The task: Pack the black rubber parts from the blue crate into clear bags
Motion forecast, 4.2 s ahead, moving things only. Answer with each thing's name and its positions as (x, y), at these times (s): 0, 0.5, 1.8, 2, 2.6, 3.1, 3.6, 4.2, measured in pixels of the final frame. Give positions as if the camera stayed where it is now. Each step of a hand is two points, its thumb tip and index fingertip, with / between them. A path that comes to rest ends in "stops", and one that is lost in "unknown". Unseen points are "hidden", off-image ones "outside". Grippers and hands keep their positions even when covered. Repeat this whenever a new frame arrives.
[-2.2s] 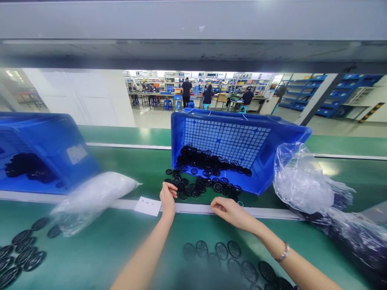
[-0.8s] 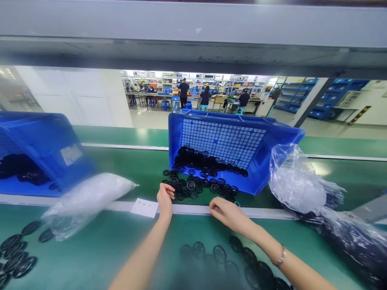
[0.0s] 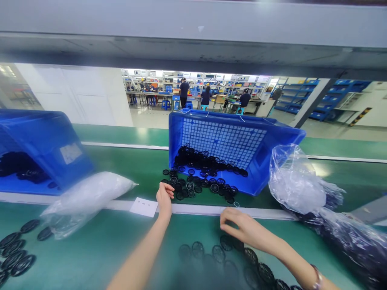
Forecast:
black spoked rubber wheel: hidden (199, 191) (208, 243) stops
black spoked rubber wheel: hidden hidden (204, 195) (208, 203) (217, 235) (217, 235) (217, 235) hidden
black spoked rubber wheel: hidden hidden hidden hidden (193, 193) (196, 223) (192, 234) (192, 234)
black spoked rubber wheel: hidden hidden hidden hidden hidden hidden (186, 196) (179, 228)
right hand: (223, 225)/(223, 227) (200, 194)/(198, 192) (205, 197)/(202, 195) (209, 203)/(206, 202) (193, 197)/(194, 193) (195, 219)/(197, 223) (187, 196)/(184, 194) (181, 204)/(180, 203)

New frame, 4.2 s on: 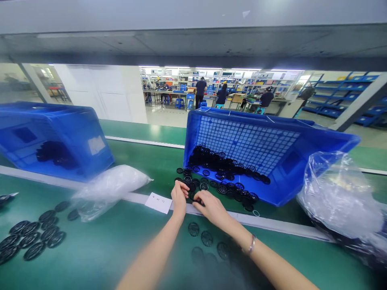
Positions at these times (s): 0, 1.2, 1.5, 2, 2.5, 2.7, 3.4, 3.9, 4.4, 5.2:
clear plastic bag: (334, 192) (334, 192) (345, 204) (356, 200) outside outside (281, 217) (281, 248) (234, 236) (232, 232)
left hand: (177, 180)/(188, 189) (294, 214)/(298, 217) (369, 206)/(371, 209) outside unknown
right hand: (196, 206)/(195, 205) outside outside (363, 214)/(356, 197) outside unknown

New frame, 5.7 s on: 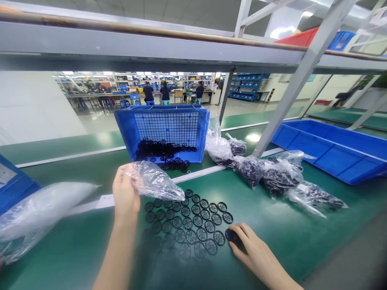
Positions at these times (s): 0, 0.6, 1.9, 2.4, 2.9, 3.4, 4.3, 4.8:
clear plastic bag: (156, 181) (154, 182) (161, 189) (147, 194) (131, 177) (138, 181) (142, 180) (142, 181)
handful of black rubber wheels: (233, 238) (224, 242) (214, 216) (153, 187) hidden hidden hidden hidden
handful of black rubber wheels: hidden hidden hidden hidden hidden (222, 204) (216, 208) (223, 218)
left hand: (134, 166)/(134, 169) (134, 166)/(134, 168) (150, 170)/(146, 166) (148, 172)/(149, 174) (125, 165)/(127, 165) (124, 165)/(125, 165) (128, 165)/(129, 166) (129, 165)/(129, 166)
right hand: (234, 240)/(228, 231) (229, 248)/(220, 239) (205, 220)/(201, 212) (148, 191)/(142, 184) (129, 185)/(125, 180) (224, 209)/(217, 199) (216, 210)/(212, 205) (221, 219)/(220, 213)

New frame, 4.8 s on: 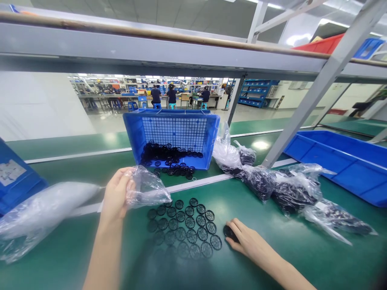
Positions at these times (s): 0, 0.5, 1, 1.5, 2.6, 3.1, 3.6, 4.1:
handful of black rubber wheels: (230, 234) (220, 246) (217, 234) (215, 219) hidden hidden hidden hidden
handful of black rubber wheels: hidden hidden hidden hidden (200, 220) (205, 220) (197, 199) (200, 210)
right hand: (228, 235)/(227, 228) (225, 253)/(214, 242) (217, 237)/(212, 230) (212, 219)/(210, 213) (208, 205)/(197, 203) (209, 224)/(200, 219) (197, 203)/(191, 199) (201, 216)/(195, 211)

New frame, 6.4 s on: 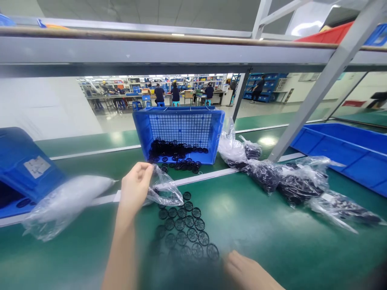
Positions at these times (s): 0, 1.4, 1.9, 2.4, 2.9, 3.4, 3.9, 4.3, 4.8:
clear plastic bag: (162, 188) (158, 189) (158, 190) (155, 190) (149, 187) (155, 187) stops
handful of black rubber wheels: hidden hidden hidden hidden hidden (211, 244) (201, 239) (204, 224) (198, 224)
left hand: (153, 167)/(153, 172) (148, 166)/(149, 171) (148, 166)/(149, 171) (148, 167)/(150, 173) (144, 167)/(147, 171) stops

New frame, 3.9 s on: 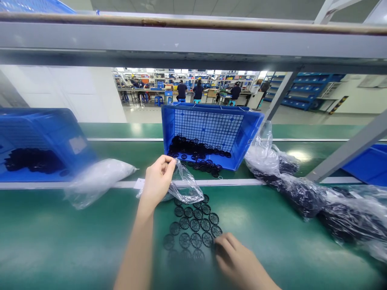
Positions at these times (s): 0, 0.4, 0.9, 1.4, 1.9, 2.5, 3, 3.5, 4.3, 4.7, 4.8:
clear plastic bag: (183, 184) (183, 184) (183, 184) (183, 184) (179, 185) (175, 183) (178, 182) (176, 182) (173, 181) stops
handful of black rubber wheels: (219, 249) (223, 234) (217, 232) (212, 226) (212, 205) hidden hidden hidden hidden hidden hidden
handful of black rubber wheels: hidden hidden hidden hidden hidden (202, 205) (211, 200) (200, 212) (199, 192) (191, 197) (191, 198)
left hand: (176, 161)/(176, 168) (174, 160)/(174, 167) (173, 160)/(174, 166) (174, 160)/(174, 167) (172, 160)/(173, 166) (165, 158)/(166, 164) (169, 159)/(170, 164) unknown
right hand: (222, 253)/(214, 243) (223, 234)/(219, 229) (218, 233)/(211, 225) (212, 232)/(206, 224) (205, 208)/(203, 199) (206, 192)/(198, 188) (210, 203)/(206, 195) (205, 219)/(197, 210) (197, 196)/(191, 189) (194, 202)/(189, 197) (195, 203)/(189, 199)

